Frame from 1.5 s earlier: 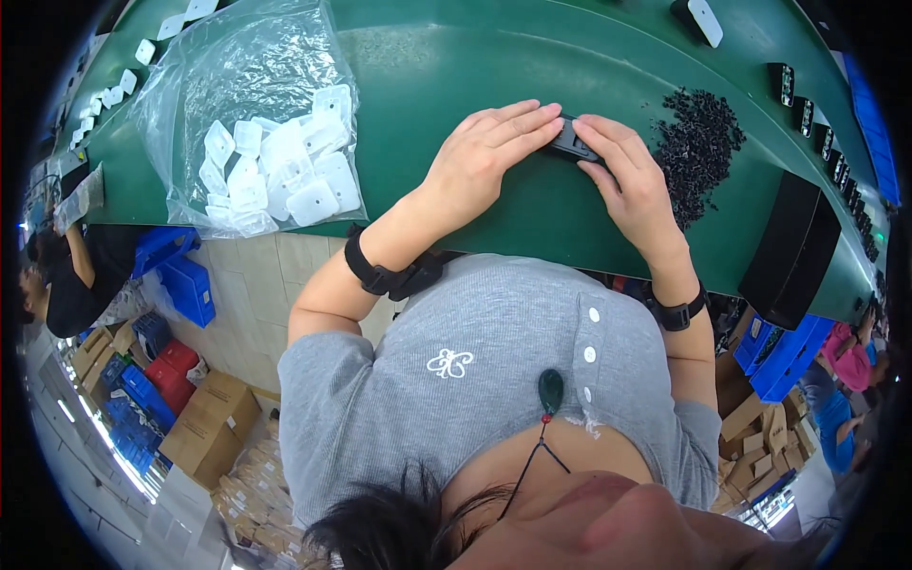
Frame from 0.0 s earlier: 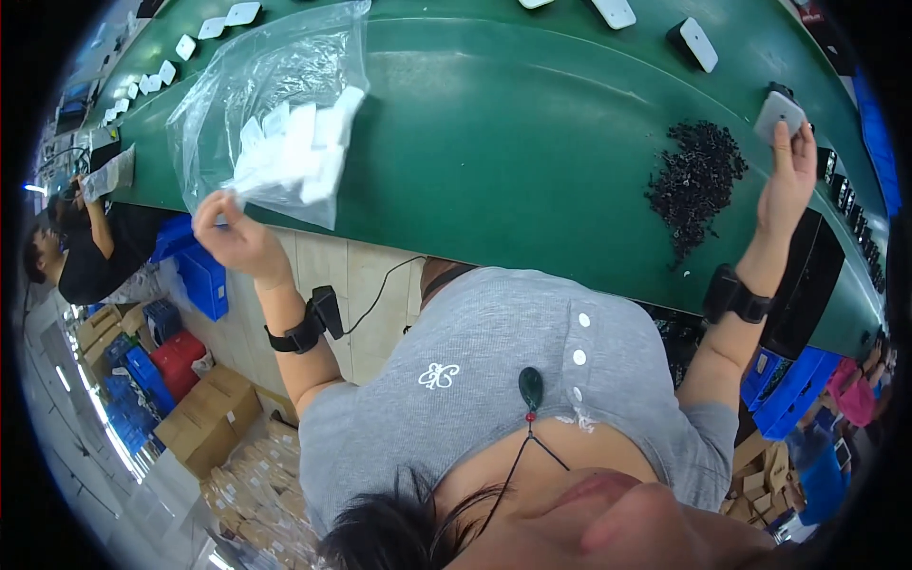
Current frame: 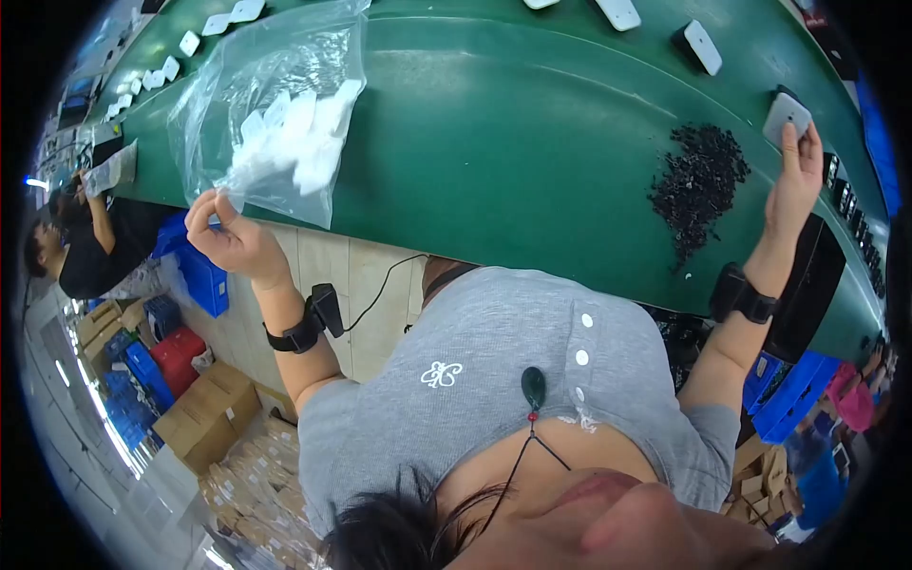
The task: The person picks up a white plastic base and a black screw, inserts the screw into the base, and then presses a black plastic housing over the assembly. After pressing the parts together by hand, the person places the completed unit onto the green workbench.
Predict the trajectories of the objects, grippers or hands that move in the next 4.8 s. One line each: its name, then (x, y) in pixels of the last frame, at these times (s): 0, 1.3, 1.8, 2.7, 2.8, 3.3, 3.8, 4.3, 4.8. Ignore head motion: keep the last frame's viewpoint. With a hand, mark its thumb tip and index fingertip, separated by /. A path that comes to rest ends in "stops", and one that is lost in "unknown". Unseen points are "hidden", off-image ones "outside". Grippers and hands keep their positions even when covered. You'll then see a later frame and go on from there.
clear bag of white bases: (278, 121) (297, 113) stops
white plastic base: hidden (309, 110) (490, 133) (616, 187) (613, 195) (616, 189) (627, 180) (622, 188) (576, 163)
small black screw: hidden hidden hidden hidden (621, 183) (613, 188) (617, 182) (615, 188) (570, 151)
left hand: (235, 190)/(232, 195) (328, 125)/(299, 113) (458, 125)/(465, 114) (614, 180)/(620, 175) (611, 185)/(616, 182) (596, 190)/(603, 172) (609, 188)/(612, 181) (607, 187)/(603, 182) (564, 123)/(567, 130)
right hand: (785, 122)/(795, 108) (738, 105)/(745, 93) (649, 177)/(664, 174) (632, 178)/(630, 175) (629, 187)/(632, 184) (622, 198)/(630, 199) (619, 186)/(630, 198) (626, 193)/(650, 187) (687, 131)/(706, 123)

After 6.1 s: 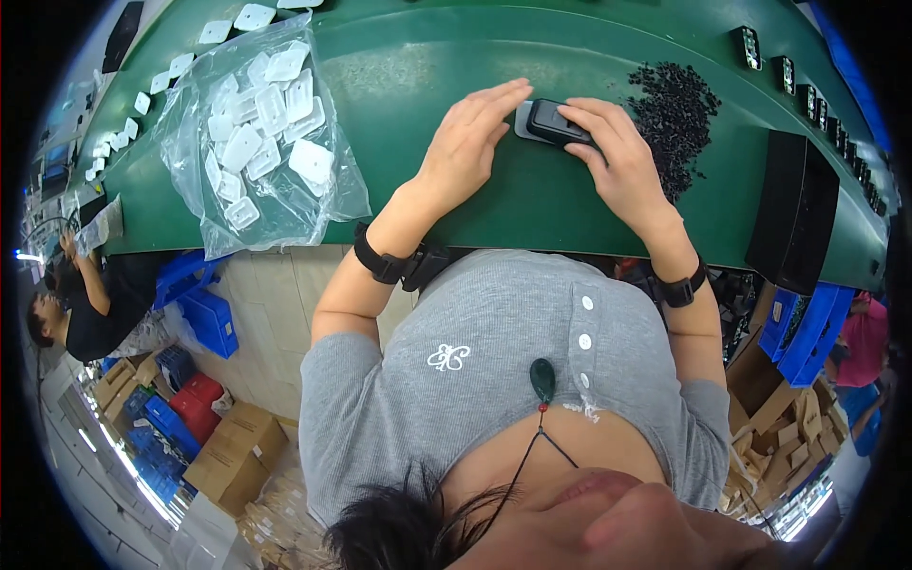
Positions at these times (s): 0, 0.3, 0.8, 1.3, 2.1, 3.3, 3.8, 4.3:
white plastic base: (530, 121) hidden hidden hidden (555, 102) outside outside outside
black plastic housing: (559, 123) (540, 121) (543, 115) (551, 126) (529, 93) outside hidden hidden
white plastic base: hidden hidden hidden hidden hidden (284, 138) (541, 126) (597, 133)
left hand: (500, 125)/(525, 88) (495, 133)/(534, 106) (503, 146)/(530, 111) (531, 142)/(536, 98) (542, 119)/(539, 119) (281, 143)/(281, 138) (519, 119)/(516, 126) (584, 124)/(597, 116)
right hand: (577, 147)/(566, 108) (566, 144)/(546, 109) (566, 142)/(541, 107) (571, 126)/(550, 92) (560, 110)/(565, 71) outside (686, 117)/(693, 113) (674, 105)/(673, 120)

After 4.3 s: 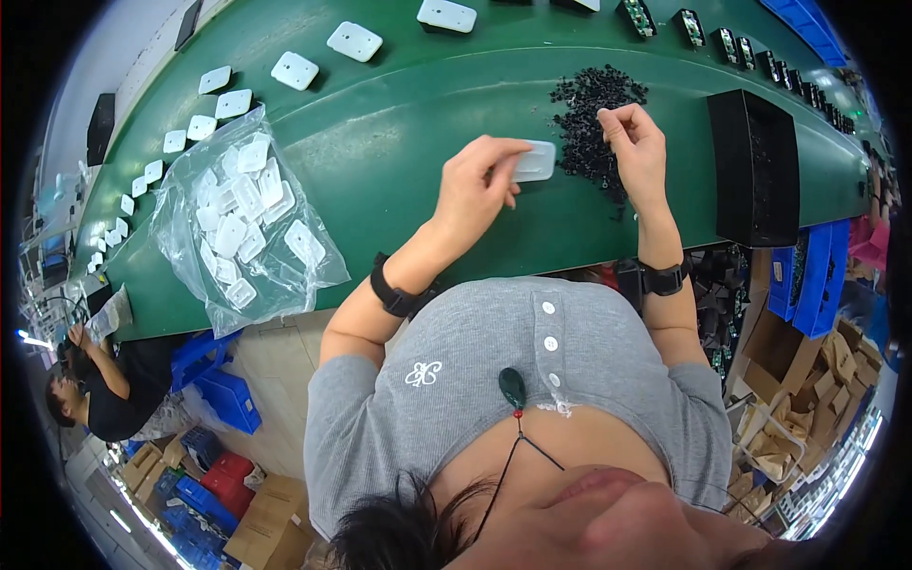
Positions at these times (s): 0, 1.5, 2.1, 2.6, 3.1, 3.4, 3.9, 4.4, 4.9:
white plastic base: (530, 161) (513, 161) (455, 160) (455, 161) (476, 160) (454, 163) (502, 108) (551, 57) (596, 15)
small black screw: hidden (506, 166) (451, 153) (454, 154) (479, 157) hidden hidden hidden hidden
black plastic housing: (637, 17) (637, 17) (637, 17) (559, 65) (511, 202) (442, 168) (447, 157) (448, 149) outside
left hand: (517, 156)/(528, 145) (503, 172)/(500, 171) (439, 133)/(443, 133) (471, 179)/(441, 133) (461, 176)/(467, 137) (436, 172)/(447, 139) (452, 192)/(459, 154) (470, 156)/(454, 131) (256, 189)/(230, 199)
right hand: (600, 111)/(604, 125) (519, 164)/(538, 153) (593, 40)/(616, 25) (571, 103)/(560, 65) (555, 218)/(539, 189) (503, 176)/(483, 150) (496, 174)/(469, 153) (490, 134)/(482, 102) (600, 12)/outside

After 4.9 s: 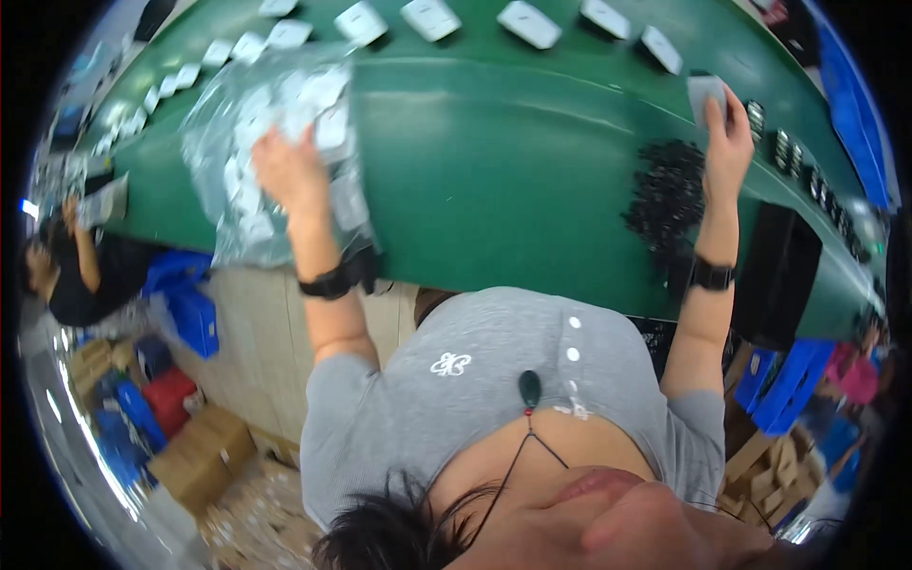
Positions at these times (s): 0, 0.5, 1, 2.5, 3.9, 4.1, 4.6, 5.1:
white plastic base: (707, 98) (708, 84) (685, 72) stops
black plastic housing: (698, 80) (695, 85) (673, 75) stops
white plastic base: hidden (300, 131) (469, 138) (605, 204) (593, 188) (591, 187) (588, 202) (527, 175)
small black screw: hidden hidden hidden (626, 195) (585, 195) (576, 190) (550, 178) (526, 167)
left hand: (313, 123)/(281, 124) (306, 134)/(280, 129) (457, 149)/(455, 121) (601, 200)/(612, 189) (581, 199)/(577, 199) (580, 195)/(574, 197) (573, 198)/(572, 200) (517, 144)/(521, 146)
right hand: (710, 96)/(714, 83) (706, 80)/(709, 75) (676, 184)/(682, 178) (639, 192)/(634, 192) (589, 198)/(599, 202) (585, 200)/(603, 200) (582, 207)/(600, 202) (682, 119)/(715, 94)

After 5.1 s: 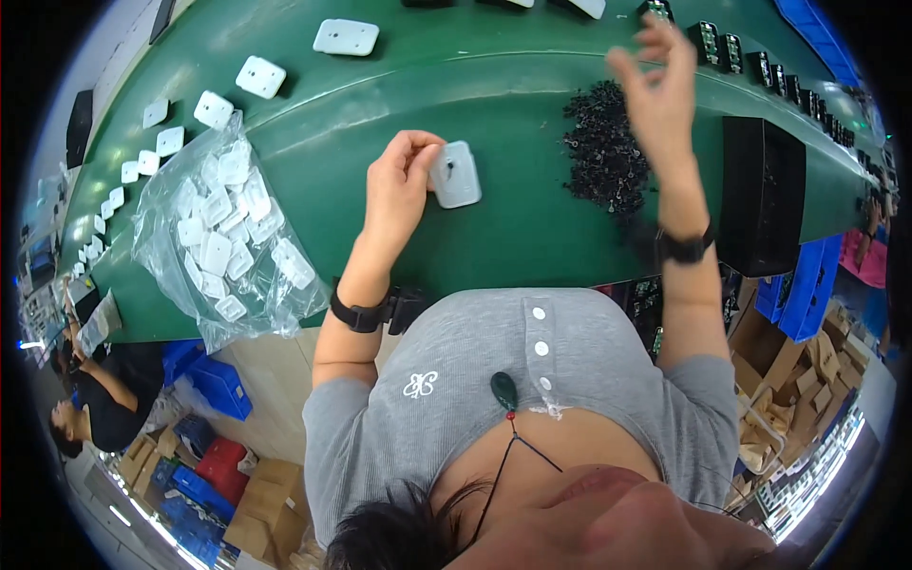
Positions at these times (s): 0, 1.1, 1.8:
small black screw: (450, 167) (471, 182) hidden
black plastic housing: (657, 14) (525, 217) (450, 189)
left hand: (433, 146)/(439, 146) (444, 195)/(456, 156) (430, 206)/(451, 171)
right hand: (609, 57)/(640, 17) (540, 225)/(531, 194) (480, 195)/(458, 173)

